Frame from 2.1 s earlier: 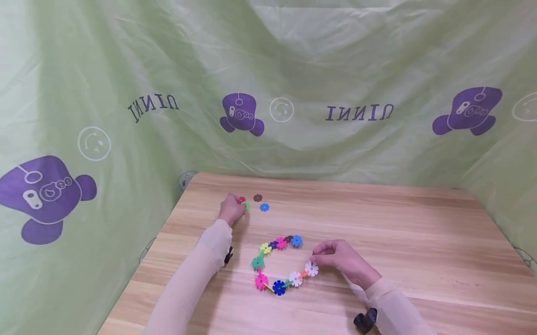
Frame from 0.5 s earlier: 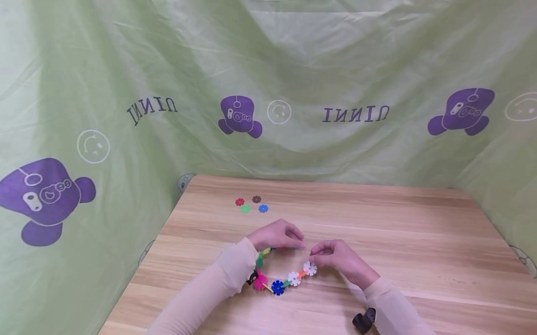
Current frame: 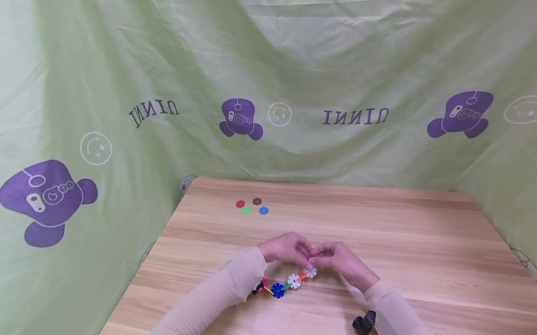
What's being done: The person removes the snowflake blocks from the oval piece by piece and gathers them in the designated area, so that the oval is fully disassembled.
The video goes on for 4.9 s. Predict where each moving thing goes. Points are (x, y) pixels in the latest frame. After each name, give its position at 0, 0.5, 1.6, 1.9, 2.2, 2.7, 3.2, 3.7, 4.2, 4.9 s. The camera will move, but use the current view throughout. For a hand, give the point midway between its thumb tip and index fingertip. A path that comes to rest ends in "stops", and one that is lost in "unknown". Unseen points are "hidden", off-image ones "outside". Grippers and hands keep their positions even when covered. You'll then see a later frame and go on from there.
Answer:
brown snowflake block: hidden hidden hidden hidden hidden hidden (303, 238) (275, 213) (255, 214) (255, 216)
white snowflake block: (310, 272) (311, 270) (308, 264) (307, 265) (307, 260) (307, 257) (308, 258) (305, 260) stops
orange snowflake block: (302, 276) (302, 276) (301, 271) (301, 271) (301, 267) (302, 264) (302, 265) (299, 267) stops
white snowflake block: (294, 281) (294, 280) (294, 278) (296, 278) (295, 274) (295, 270) (295, 272) (292, 274) stops
left hand: (314, 264) (314, 263) (312, 258) (312, 258) (309, 253) (309, 247) (303, 235) (276, 214) (256, 212) (253, 210)

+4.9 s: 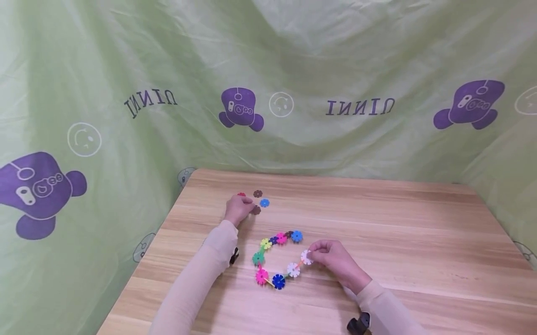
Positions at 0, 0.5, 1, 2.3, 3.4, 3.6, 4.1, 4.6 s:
white snowflake block: (306, 258) (306, 257) (305, 256) (306, 249) (271, 208) stops
left hand: (253, 204) (284, 220) (307, 255) (307, 251) (269, 211) (266, 212) (265, 212) (290, 232)
right hand: (309, 257) (308, 258) (307, 256) (298, 261) stops

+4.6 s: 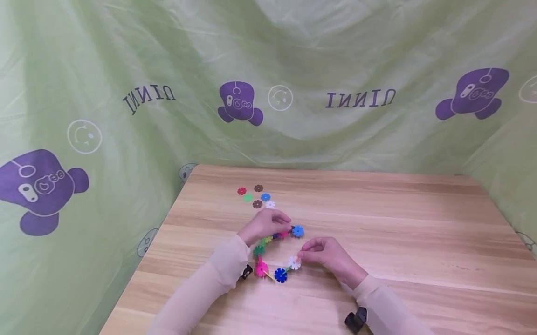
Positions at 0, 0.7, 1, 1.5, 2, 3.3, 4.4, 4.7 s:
orange snowflake block: (300, 256) (301, 255) (301, 250) (301, 249) (304, 247) (299, 224) (277, 188) (275, 187)
white snowflake block: (294, 262) (296, 264) (296, 260) (297, 260) (297, 258) (299, 253) stops
green snowflake block: (288, 269) (289, 269) (289, 265) (290, 265) (293, 265) stops
dark blue snowflake block: (280, 275) (282, 276) (281, 272) (284, 272) (289, 272) stops
left hand: (291, 227) (302, 261) (303, 257) (302, 256) (306, 254) (298, 226) (274, 190) (273, 191)

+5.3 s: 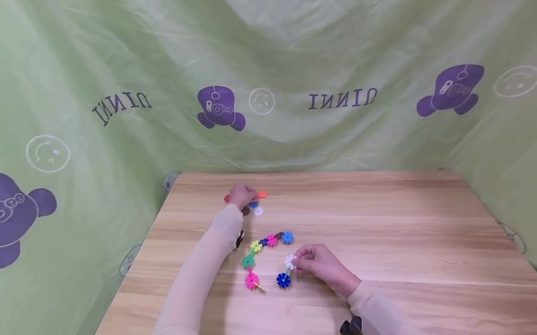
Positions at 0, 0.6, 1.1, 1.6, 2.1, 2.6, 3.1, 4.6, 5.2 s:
white snowflake block: (290, 262) (293, 256) (295, 255) (297, 252) (296, 243) (295, 242) (294, 239) (269, 198) (266, 200)
green snowflake block: (287, 271) (289, 264) (291, 264) (292, 261) (292, 252) hidden hidden (294, 251) (295, 251)
dark blue snowflake block: (284, 280) (285, 273) (287, 273) (288, 269) (290, 261) stops
left hand: (257, 195) (283, 213) (296, 249) (298, 256) (298, 246) (297, 245) (296, 242) (267, 199) (263, 200)
right hand: (293, 265) (296, 259) (297, 257) (298, 256) (292, 254) (290, 254) (290, 252) (293, 254) (295, 255)

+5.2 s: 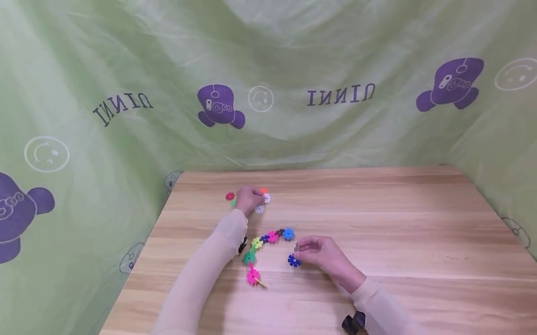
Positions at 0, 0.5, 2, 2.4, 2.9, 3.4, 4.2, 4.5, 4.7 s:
green snowflake block: (296, 248) (296, 245) hidden hidden (302, 233) (299, 222) (276, 204) stops
dark blue snowflake block: (294, 260) (292, 257) (297, 247) (295, 246) (298, 246) (302, 243) stops
left hand: (264, 199) (268, 199) (304, 237) (303, 235) (304, 237) (301, 225) (279, 205) stops
right hand: (296, 252) (294, 250) (301, 242) (298, 246) (300, 245) (303, 242) stops

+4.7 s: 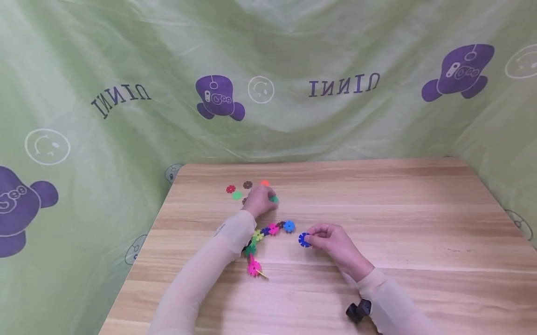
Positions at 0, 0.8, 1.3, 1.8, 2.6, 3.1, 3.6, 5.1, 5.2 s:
dark blue snowflake block: (305, 240) (305, 239) (304, 238) (304, 234) (302, 195) (301, 187) (297, 188) stops
left hand: (277, 202) (274, 201) (273, 201) (271, 207) (273, 220) (274, 226) (275, 229) stops
right hand: (306, 240) (305, 239) (306, 239) (307, 233) (306, 193) (305, 186) (303, 185) (305, 196) (303, 201)

